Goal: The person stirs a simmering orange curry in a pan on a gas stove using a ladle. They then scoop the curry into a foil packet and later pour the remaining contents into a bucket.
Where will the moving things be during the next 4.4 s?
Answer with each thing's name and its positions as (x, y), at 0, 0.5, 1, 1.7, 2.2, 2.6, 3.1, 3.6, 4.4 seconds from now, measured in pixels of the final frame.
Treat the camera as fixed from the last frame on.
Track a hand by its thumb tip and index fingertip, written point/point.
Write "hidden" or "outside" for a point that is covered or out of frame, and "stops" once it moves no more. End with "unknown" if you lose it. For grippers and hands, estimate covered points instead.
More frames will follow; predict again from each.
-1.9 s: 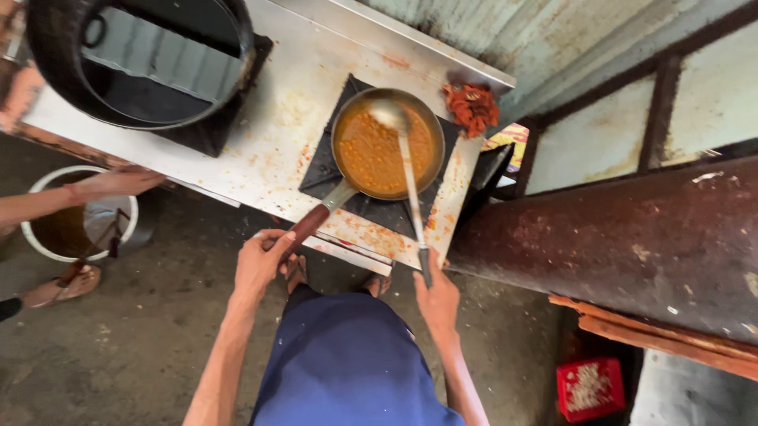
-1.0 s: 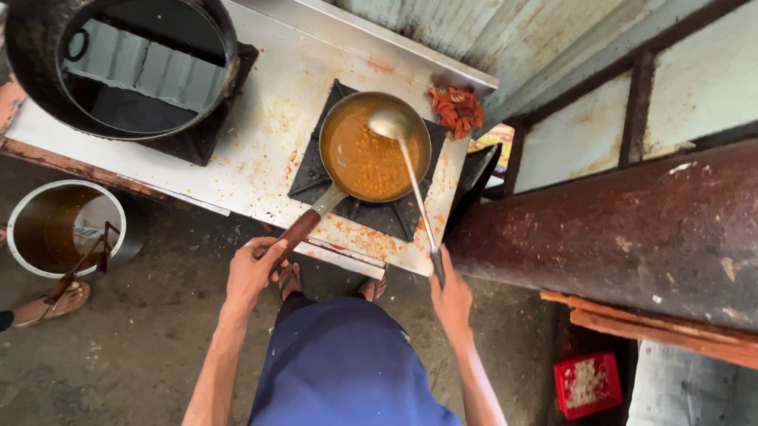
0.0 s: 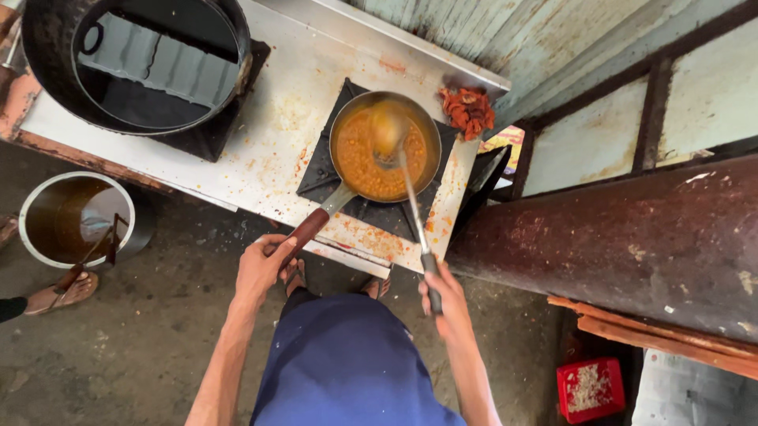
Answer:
long steel ladle with black handle: (412, 198) (415, 201) (420, 204) (416, 212) (406, 212) (389, 206) (406, 197) (422, 242) (422, 208)
right hand: (428, 277)/(426, 261) (425, 283)/(425, 268) (424, 286)/(428, 269) (442, 289)/(443, 267) (430, 289)/(421, 276) (423, 296)/(427, 264) (452, 280)/(452, 249) (431, 324)/(421, 307) (420, 295)/(423, 278)

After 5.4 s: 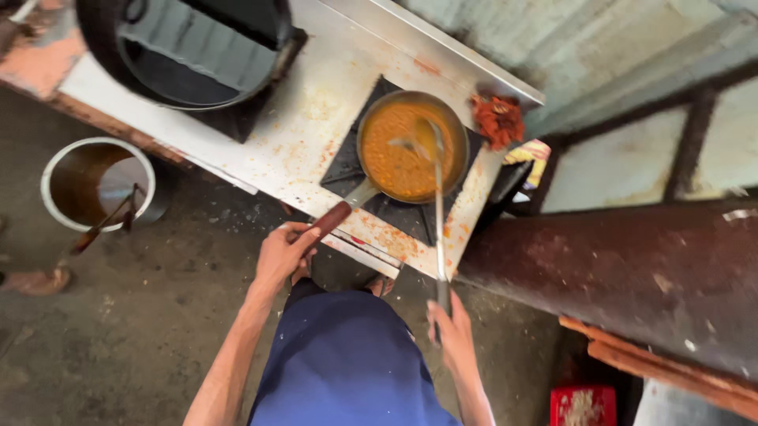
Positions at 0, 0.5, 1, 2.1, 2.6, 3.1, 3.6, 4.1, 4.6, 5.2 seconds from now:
long steel ladle with black handle: (439, 218) (448, 198) (430, 230) (462, 215) (450, 204) (448, 202) (445, 204) (456, 212) (452, 205) (428, 223)
left hand: (317, 230)/(312, 228) (327, 234)/(322, 235) (324, 232)/(319, 232) (334, 234)/(328, 231) (333, 237)/(329, 234) (332, 235)/(328, 233) (330, 233)/(326, 230) (331, 237)/(327, 234) stops
right hand: (432, 305)/(437, 288) (443, 291)/(453, 271) (466, 324)/(472, 295) (453, 295)/(452, 281) (449, 287)/(445, 278) (449, 290)/(445, 282) (444, 291)/(443, 280) (448, 298)/(446, 287) (427, 283)/(436, 273) (467, 315)/(476, 284)

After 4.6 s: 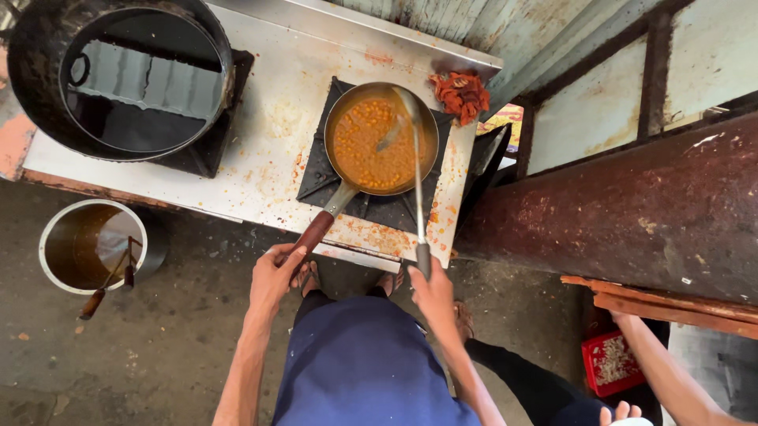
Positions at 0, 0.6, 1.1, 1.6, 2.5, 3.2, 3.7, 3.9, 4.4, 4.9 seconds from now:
long steel ladle with black handle: (418, 187) (402, 210) (432, 229) (425, 208) (413, 201) (414, 198) (426, 198) (402, 177) (416, 215) (438, 200)
right hand: (410, 270)/(419, 258) (460, 291)/(461, 259) (437, 317)/(430, 311) (424, 293)/(422, 294) (419, 302)/(418, 300) (426, 287)/(427, 286) (424, 283)/(426, 280) (405, 270)/(421, 261) (479, 296)/(484, 274) (435, 290)/(438, 290)

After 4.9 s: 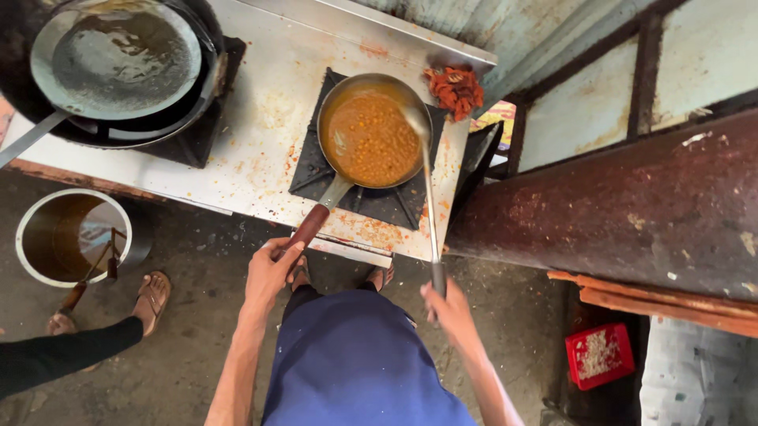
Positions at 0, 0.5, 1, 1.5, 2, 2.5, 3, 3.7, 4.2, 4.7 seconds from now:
long steel ladle with black handle: (429, 199) (418, 194) (408, 198) (408, 215) (400, 213) (405, 204) (385, 205) (421, 190) (408, 184) (397, 190)
right hand: (424, 288)/(427, 288) (413, 269)/(415, 274) (406, 281)/(407, 283) (410, 297)/(410, 299) (414, 300)/(416, 302) (420, 294)/(418, 294) (431, 291)/(440, 276) (422, 283)/(427, 282) (408, 265)/(410, 268) (403, 278)/(403, 277)

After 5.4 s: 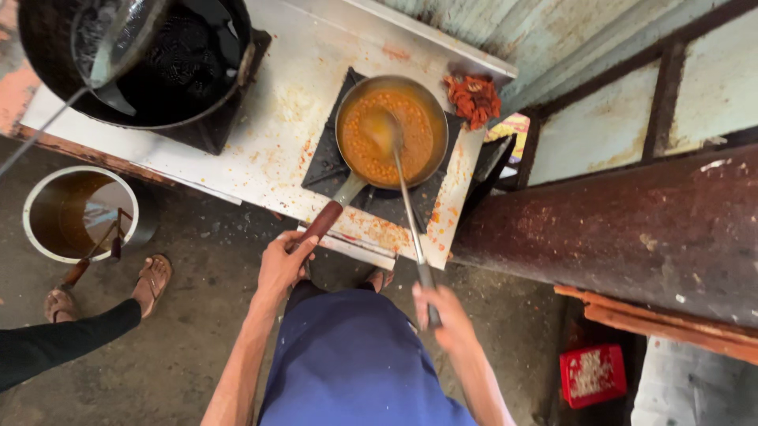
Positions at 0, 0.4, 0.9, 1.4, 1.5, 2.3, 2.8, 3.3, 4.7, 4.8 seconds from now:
long steel ladle with black handle: (407, 206) (413, 212) (419, 186) (424, 201) (409, 213) (414, 225) (419, 178) (410, 207) (418, 184) (437, 176)
left hand: (314, 241)/(310, 236) (313, 240)/(309, 236) (313, 245)/(309, 241) (315, 246)/(310, 242) (315, 244)/(310, 241) (314, 244)/(309, 240) (312, 245)/(308, 241) (316, 246)/(310, 241) (347, 226)/(364, 229) (351, 218)/(358, 216)
right hand: (417, 289)/(418, 290) (423, 296)/(424, 301) (427, 281)/(427, 282) (421, 285)/(424, 285) (424, 300)/(423, 300) (455, 307)/(464, 292) (431, 267)/(446, 253) (418, 281)/(414, 284) (460, 273)/(472, 261) (450, 268)/(462, 258)

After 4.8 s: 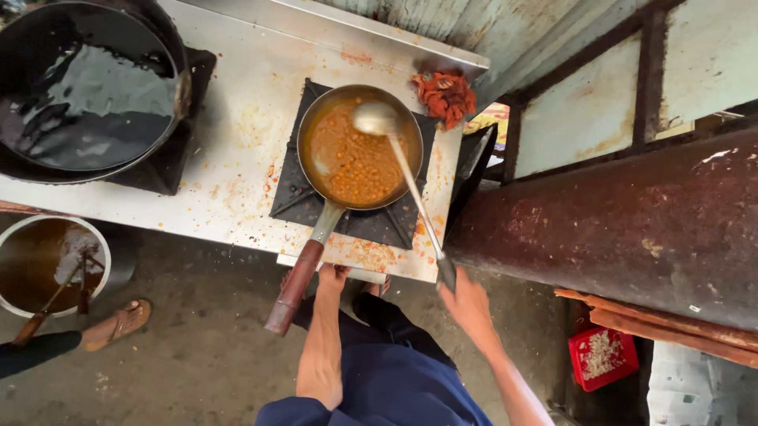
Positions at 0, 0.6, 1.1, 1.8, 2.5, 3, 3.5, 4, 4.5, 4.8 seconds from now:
long steel ladle with black handle: (412, 187) (388, 190) (413, 239) (380, 200) (387, 214) (412, 246) (387, 232) (377, 221) (347, 210) (332, 216)
left hand: (328, 239)/(337, 235) (315, 228)/(323, 223) (324, 224)/(334, 220) (285, 298)/(296, 290) (280, 312)/(286, 313) (281, 317)/(290, 317) (279, 318)/(289, 318) (243, 346)/(281, 335) outside outside
right hand: (438, 284)/(450, 272) (416, 288)/(416, 290) (444, 336)/(444, 337) (399, 299)/(416, 290) (426, 308)/(439, 298) (423, 347)/(430, 341) (403, 327)/(409, 319) (401, 290)/(385, 294) (392, 285)/(360, 286) (348, 281)/(341, 282)

